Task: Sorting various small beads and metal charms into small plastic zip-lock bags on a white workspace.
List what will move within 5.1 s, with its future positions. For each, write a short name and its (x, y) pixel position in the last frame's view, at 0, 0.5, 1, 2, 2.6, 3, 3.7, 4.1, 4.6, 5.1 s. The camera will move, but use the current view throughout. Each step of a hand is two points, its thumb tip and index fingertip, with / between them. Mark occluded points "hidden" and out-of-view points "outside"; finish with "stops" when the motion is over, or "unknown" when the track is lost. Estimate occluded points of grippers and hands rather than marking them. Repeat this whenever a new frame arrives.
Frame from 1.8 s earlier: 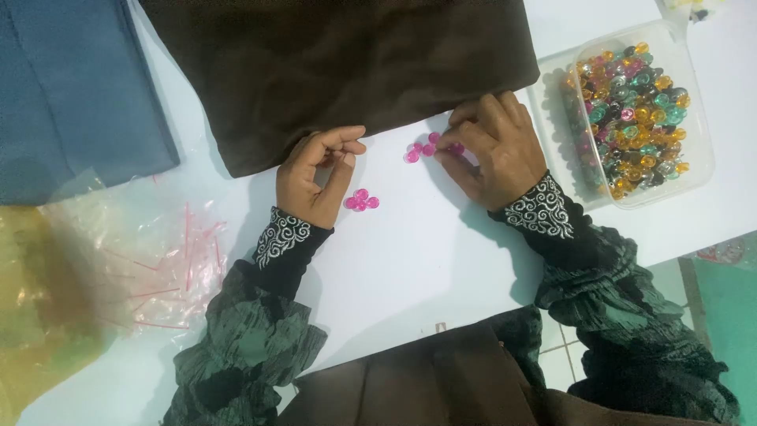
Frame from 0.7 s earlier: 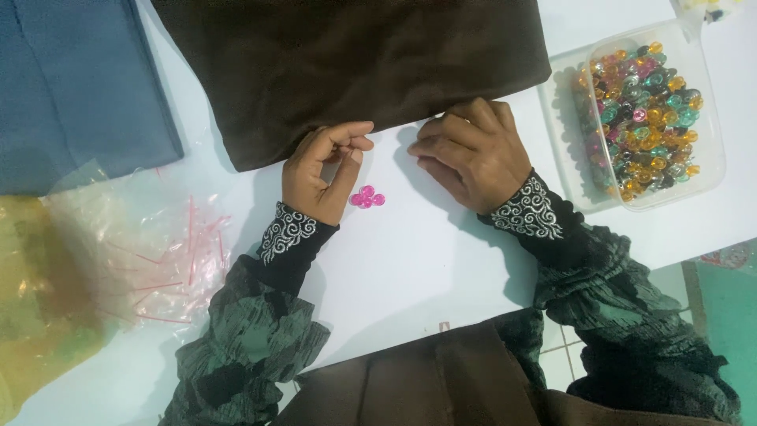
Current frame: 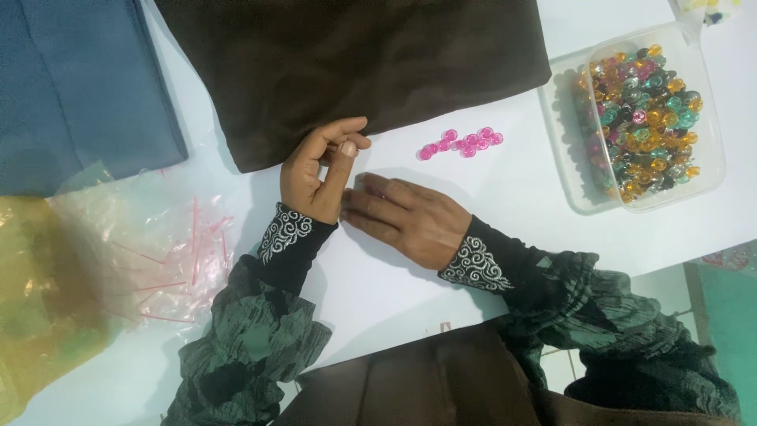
small clear zip-lock bag: hidden hidden hidden hidden hidden hidden (134, 205) (156, 203) (272, 169) (357, 188)
left hand: (347, 144)/(362, 123) (356, 146)/(367, 125) (387, 157)/(395, 135) (515, 183)/(527, 145) (131, 279)/(119, 247) (142, 273)/(140, 263) (150, 271)/(64, 251) (165, 270)/(73, 251) (259, 189)/(278, 168) (366, 175)/(348, 187)
right hand: (366, 225)/(348, 213) (393, 239)/(389, 231) (508, 218)/(503, 214) (653, 149)/(655, 104) (247, 239)/(237, 230) (134, 216)/(102, 169) (160, 218)/(141, 190) (153, 189)/(161, 185) (308, 177)/(323, 168) (371, 191)/(371, 166)

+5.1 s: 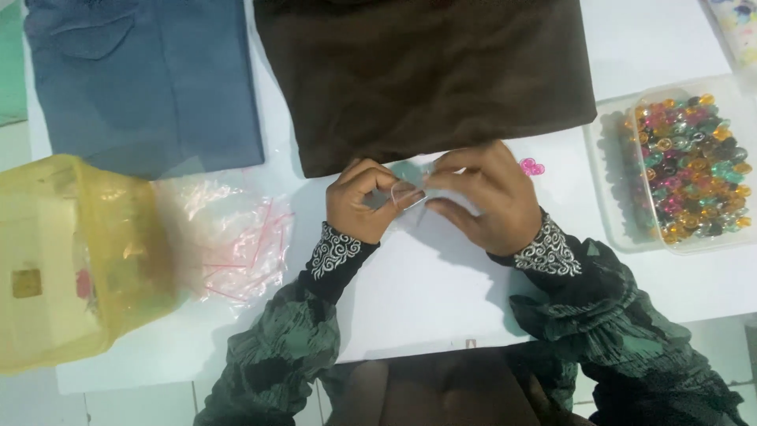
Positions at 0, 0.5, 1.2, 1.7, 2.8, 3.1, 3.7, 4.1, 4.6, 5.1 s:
larger bunch of pink beads: (531, 167) (531, 167) (531, 167) (531, 167) (531, 167) (531, 167) (508, 172) (499, 174) (484, 176) (484, 176)
small clear zip-lock bag: (409, 196) (404, 200) (399, 205) (397, 206) (450, 184) (446, 192) (451, 192) (445, 190) (442, 185) (439, 181)
left hand: (418, 186)/(401, 195) (429, 204)/(416, 164) (439, 213)/(416, 178) (425, 206)/(415, 177) (484, 184)/(478, 168) (479, 186)/(476, 174) (481, 194)/(475, 176) (476, 200)/(466, 176) (477, 188)/(468, 173) (471, 182)/(466, 169)
right hand: (422, 200)/(426, 177) (422, 213)/(422, 211) (411, 219)/(406, 207) (414, 217)/(401, 215) (525, 178)/(512, 161) (527, 172)/(518, 164) (517, 175)/(514, 164) (449, 198)/(436, 192) (517, 160)/(508, 158) (515, 173)/(507, 174)

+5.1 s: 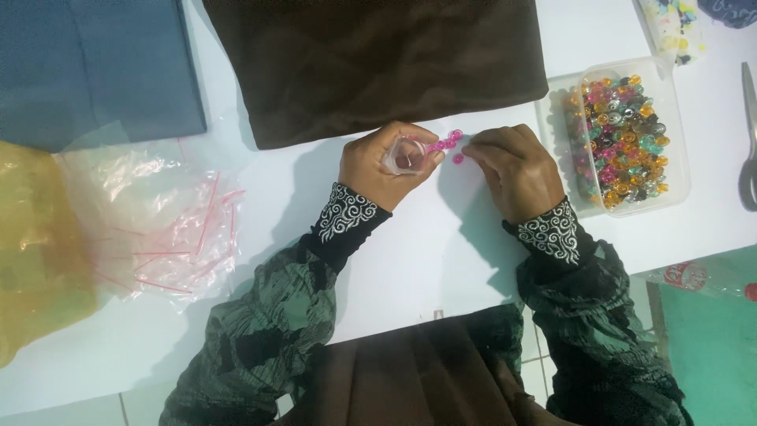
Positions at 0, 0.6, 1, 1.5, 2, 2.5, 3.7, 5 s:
larger bunch of pink beads: (451, 144) (446, 145) (443, 145) (437, 149) (436, 150) (425, 152) (391, 142) (391, 156)
small clear zip-lock bag: (406, 155) (408, 162) (406, 156) (407, 157) (408, 158) (411, 159) (387, 140) (407, 130)
left hand: (438, 156)/(433, 142) (429, 170)/(425, 153) (441, 156)/(435, 142) (440, 159)/(434, 143) (441, 157)/(437, 143) (441, 158)/(436, 145) (422, 141)/(415, 126) (438, 167)/(423, 109)
right hand: (475, 149)/(468, 151) (424, 162)/(425, 150) (445, 151)/(442, 134) (461, 146)/(455, 145) (464, 151)/(457, 150) (470, 153)/(463, 150) (447, 130)/(433, 125) (433, 126)/(437, 116)

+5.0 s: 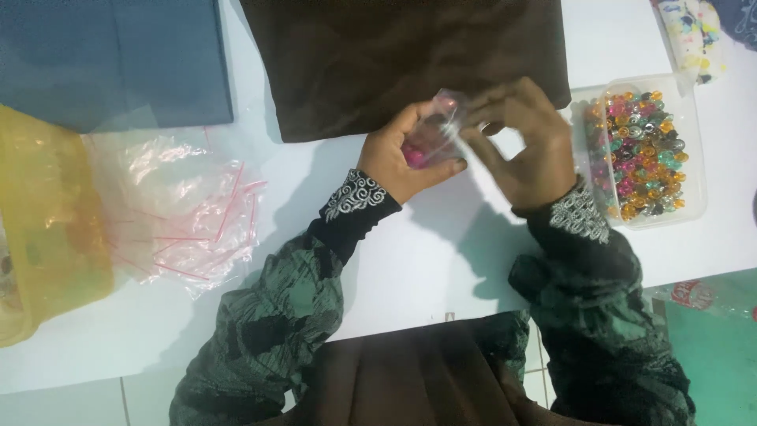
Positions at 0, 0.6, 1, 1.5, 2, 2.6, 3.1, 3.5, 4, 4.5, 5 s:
larger bunch of pink beads: (415, 155) (443, 148) (446, 150) (442, 169) (441, 169) (451, 159) (465, 132) (441, 132) (445, 139) (438, 168) (438, 165)
small clear zip-lock bag: (434, 130) (457, 122) (457, 125) (445, 152) (444, 151) (459, 123) (485, 98) (451, 99) (460, 110) (445, 144) (444, 146)
left hand: (462, 169)/(450, 111) (454, 158)/(456, 121) (457, 156)/(455, 131) (448, 135)/(446, 128) (438, 122)/(448, 128) (445, 133)/(444, 128) (453, 135)/(435, 88) (448, 139)/(448, 105) (462, 147)/(455, 110) (443, 136)/(438, 133) (438, 124)/(447, 122)
right hand: (462, 128)/(466, 117) (497, 99)/(504, 78) (479, 108)/(474, 104) (454, 132)/(452, 134) (463, 127)/(457, 135) (465, 126)/(467, 130) (493, 98)/(489, 103) (502, 103)/(483, 99) (469, 119)/(470, 119) (456, 134)/(458, 132) (465, 123)/(457, 129)

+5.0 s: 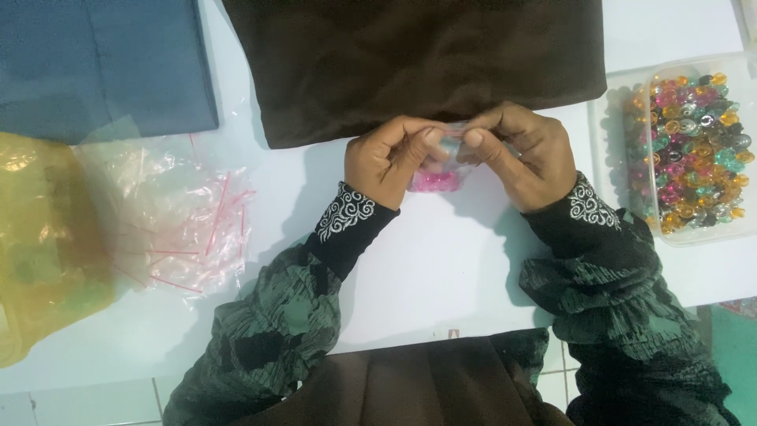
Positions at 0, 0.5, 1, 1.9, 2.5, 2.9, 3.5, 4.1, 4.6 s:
larger bunch of pink beads: (435, 180) (450, 204) (166, 201) hidden hidden hidden hidden hidden hidden
small clear zip-lock bag: (442, 159) (457, 166) (147, 151) hidden hidden hidden hidden hidden hidden
left hand: (433, 134)/(446, 129) (452, 178)/(456, 130) (131, 157)/(33, 68) (93, 288)/(28, 252) (698, 212)/(739, 179) (682, 152)/(742, 133) (747, 145)/outside (695, 175)/(696, 176) (734, 189)/(743, 188)
right hand: (466, 132)/(458, 138) (484, 133)/(488, 136) (200, 96)/(216, 102) (250, 288)/(231, 273) outside outside outside (741, 196)/(736, 185) outside

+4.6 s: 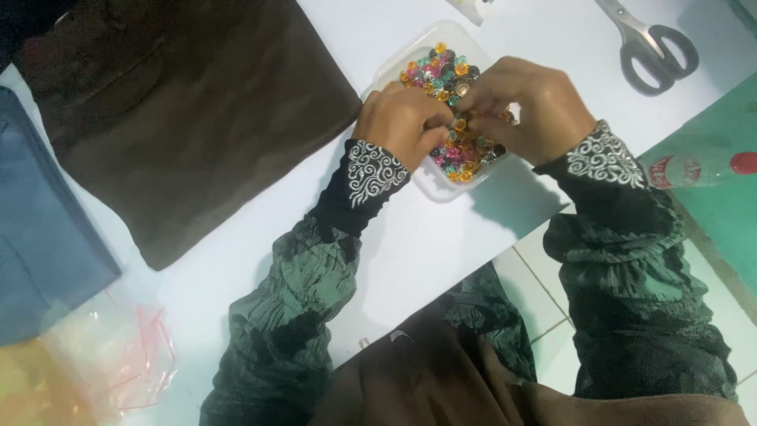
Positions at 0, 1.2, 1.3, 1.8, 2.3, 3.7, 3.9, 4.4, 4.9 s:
left hand: (447, 130)/(449, 127) (440, 110)/(449, 93) (437, 110)/(449, 88) (464, 144)/(469, 143) (461, 145)/(463, 137) (281, 213)/(274, 194) (272, 212)/(264, 193) (264, 212)/(266, 193) (263, 211)/(263, 191)
right hand: (470, 121)/(462, 107) (480, 100)/(471, 86) (480, 101)/(471, 85) (489, 122)/(476, 123) (478, 137)/(470, 133) (298, 203)/(285, 202) (290, 206)/(276, 198) (296, 202)/(280, 193) (289, 218)/(286, 212)

